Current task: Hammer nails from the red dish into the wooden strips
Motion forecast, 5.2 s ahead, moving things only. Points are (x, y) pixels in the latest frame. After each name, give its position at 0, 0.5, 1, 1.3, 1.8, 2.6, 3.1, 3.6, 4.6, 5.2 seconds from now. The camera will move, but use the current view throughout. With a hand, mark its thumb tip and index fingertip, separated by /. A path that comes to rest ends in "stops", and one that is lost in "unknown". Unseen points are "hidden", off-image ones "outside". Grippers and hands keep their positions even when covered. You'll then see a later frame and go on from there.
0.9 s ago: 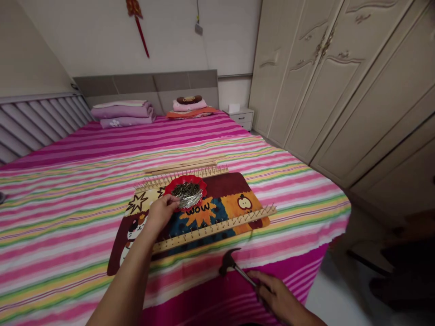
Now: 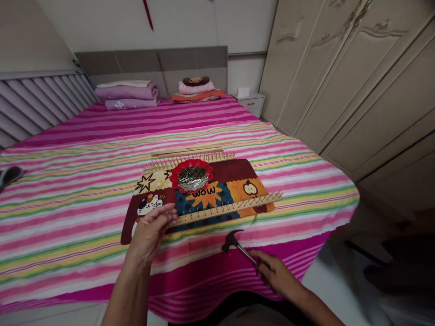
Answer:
claw hammer: (245, 253) (246, 254) (246, 254) (246, 254) (210, 223) (243, 253) (246, 252) (246, 252) (247, 253) (213, 232)
small metal nail: (175, 208) (180, 220) (183, 218) (183, 219) (186, 220) (183, 219) hidden hidden hidden hidden
small metal nail: hidden hidden hidden hidden hidden hidden hidden (167, 212) (177, 220) (179, 221)
left hand: (173, 214)/(172, 206) (180, 219)/(177, 216) (183, 218)/(181, 218) (184, 220)/(183, 220) (184, 222)/(186, 221) (181, 221)/(181, 218) (182, 186)/(182, 187) (168, 211)/(165, 212) (178, 221)/(176, 222) (178, 223)/(179, 222)
right hand: (255, 264)/(245, 253) (256, 264)/(247, 253) (255, 263)/(247, 253) (255, 266)/(246, 254) (225, 236)/(211, 219) (255, 265)/(242, 254) (257, 262)/(246, 254) (257, 262)/(247, 252) (256, 263)/(248, 252) (226, 246)/(214, 229)

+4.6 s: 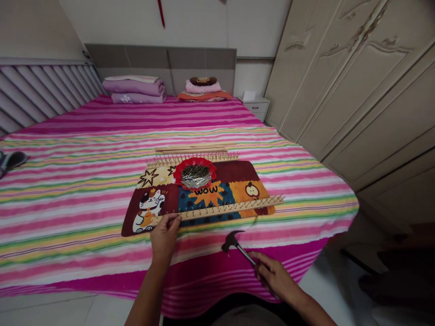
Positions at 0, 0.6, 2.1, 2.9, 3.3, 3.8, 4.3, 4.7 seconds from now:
claw hammer: (245, 254) (216, 229) (245, 250) stops
small metal nail: hidden hidden hidden (185, 178) (162, 230) (166, 222) (171, 216) (174, 217)
left hand: (180, 216)/(178, 217) (180, 219)/(181, 218) (196, 183)/(197, 183) (188, 178)/(185, 180) (163, 236)/(158, 229) (166, 225)/(163, 223) (170, 217)/(169, 217) (172, 218)/(172, 218)
right hand: (255, 264)/(246, 253) (229, 243)/(217, 226) (255, 262)/(244, 252) stops

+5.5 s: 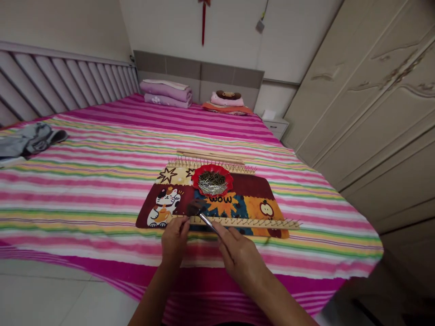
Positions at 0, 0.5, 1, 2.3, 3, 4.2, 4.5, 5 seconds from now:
claw hammer: (211, 225) (236, 252) (254, 266) (253, 267) (253, 267) (214, 234) (202, 228) (249, 270)
left hand: (187, 222)/(189, 220) (188, 222)/(187, 220) (203, 190)/(203, 190) (179, 221)/(175, 216) (180, 216)/(177, 213) (182, 221)/(183, 221) (182, 223)/(183, 223) (181, 213)/(181, 210)
right hand: (221, 240)/(210, 219) (250, 269)/(237, 249) (264, 281)/(254, 267) (262, 281)/(255, 267) (263, 283)/(255, 267) (225, 249)/(214, 230) (212, 242)/(202, 223) (261, 286)/(249, 268)

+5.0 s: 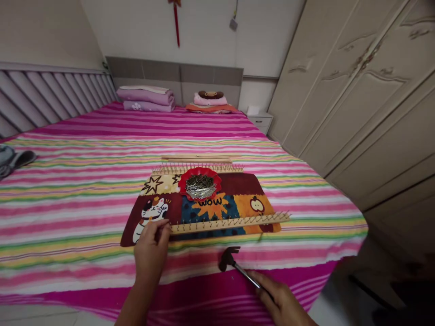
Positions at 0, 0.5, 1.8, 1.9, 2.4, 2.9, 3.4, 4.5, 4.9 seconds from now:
claw hammer: (245, 273) (249, 270) (247, 270) (248, 269) (248, 271) (248, 271) (247, 274) (205, 268) (248, 276)
left hand: (166, 226)/(167, 222) (196, 193)/(199, 193) (160, 244)/(158, 233) (161, 242)/(157, 233) (156, 231)/(152, 229) (161, 229)/(158, 227) (165, 231)/(163, 229) (164, 234)/(165, 232) (179, 207)/(181, 205)
right hand: (257, 288)/(244, 270) (258, 282)/(248, 269) (259, 285)/(249, 269) (259, 286)/(249, 270) (258, 285)/(249, 270) (260, 286)/(250, 270) (257, 290)/(248, 274) (224, 281)/(203, 261) (260, 289)/(248, 276)

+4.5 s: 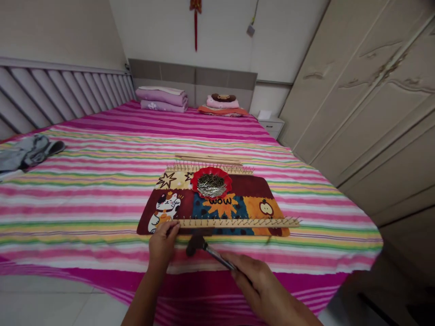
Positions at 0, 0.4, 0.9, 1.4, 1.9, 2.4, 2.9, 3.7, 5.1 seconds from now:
claw hammer: (219, 258) (255, 274) (254, 271) (253, 271) (252, 272) (252, 272) (252, 273) (205, 236) (255, 290)
small metal nail: hidden hidden hidden (205, 182) (159, 232) (167, 222) (170, 221) (172, 223) hidden
left hand: (177, 225)/(178, 224) (194, 201)/(194, 200) (205, 190)/(207, 192) (206, 182)/(206, 184) (162, 232)/(157, 232) (168, 222)/(163, 222) (171, 221)/(168, 221) (171, 225)/(172, 224) (172, 227)/(168, 220)
right hand: (236, 273)/(217, 252) (267, 288)/(255, 275) (267, 288)/(253, 274) (265, 286)/(252, 274) (263, 286)/(254, 273) (263, 286)/(255, 272) (263, 287)/(254, 273) (217, 248)/(203, 233) (270, 312)/(251, 296)

